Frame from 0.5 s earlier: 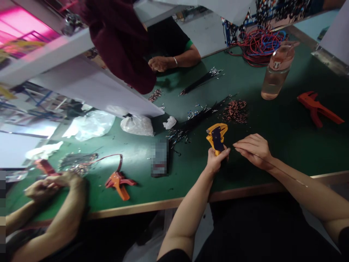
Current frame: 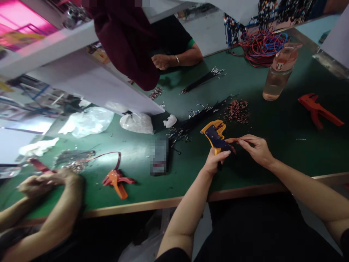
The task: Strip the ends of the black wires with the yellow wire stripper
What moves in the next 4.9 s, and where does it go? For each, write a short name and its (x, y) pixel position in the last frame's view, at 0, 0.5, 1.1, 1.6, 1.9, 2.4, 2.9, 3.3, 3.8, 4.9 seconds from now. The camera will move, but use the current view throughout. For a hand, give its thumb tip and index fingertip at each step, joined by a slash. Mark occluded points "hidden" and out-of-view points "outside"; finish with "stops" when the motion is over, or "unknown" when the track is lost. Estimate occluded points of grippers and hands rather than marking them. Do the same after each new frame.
yellow and navy wire stripper: (216, 138) (216, 137) (226, 142) (227, 143) (227, 143) (224, 140) (210, 136) (217, 137) (221, 138) (222, 139)
black wire with white tip: (267, 140) (277, 125) (271, 123) (267, 122) (267, 123) (267, 122) (272, 121) (276, 131) (271, 159) (267, 163)
left hand: (230, 153)/(232, 142) (228, 152)/(230, 139) (234, 159)/(238, 148) (236, 159)/(236, 154) (237, 158)/(235, 156) (235, 151)/(229, 157) (224, 149)/(224, 144) (231, 153)/(230, 143) (235, 155)/(234, 146) (236, 150)/(230, 152)
right hand: (238, 141)/(233, 142) (253, 124)/(251, 127) (254, 123)/(253, 127) (255, 122)/(253, 129) (255, 122)/(253, 129) (253, 124)/(252, 130) (255, 121)/(255, 128) (251, 132)/(247, 137) (244, 146)/(241, 148) (239, 150)/(237, 150)

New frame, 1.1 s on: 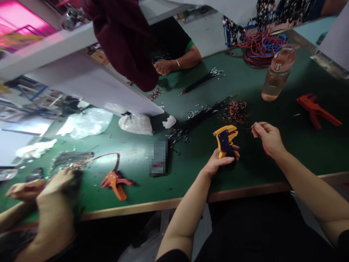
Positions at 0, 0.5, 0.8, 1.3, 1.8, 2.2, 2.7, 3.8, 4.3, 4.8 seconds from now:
yellow and navy wire stripper: (226, 142) (227, 143) (226, 143) (224, 140) (209, 136) (216, 138) (221, 139) (221, 139) (220, 139) (224, 142)
black wire with white tip: (270, 123) (266, 123) (266, 123) (267, 122) (271, 121) (275, 131) (270, 159) (266, 163) (269, 160) (271, 125)
left hand: (233, 160)/(237, 148) (236, 159)/(236, 154) (236, 158)/(235, 157) (235, 152)/(229, 158) (223, 149)/(223, 144) (231, 153)/(230, 144) (235, 155)/(233, 146) (235, 150)/(229, 153) (233, 149)/(227, 155) (233, 163)/(237, 152)
right hand: (253, 123)/(252, 128) (254, 122)/(252, 129) (254, 122)/(252, 129) (252, 124)/(251, 130) (254, 121)/(254, 128) (250, 133)/(246, 137) (243, 146)/(240, 149) (238, 150)/(237, 151) (240, 148)/(238, 151) (256, 126)/(252, 132)

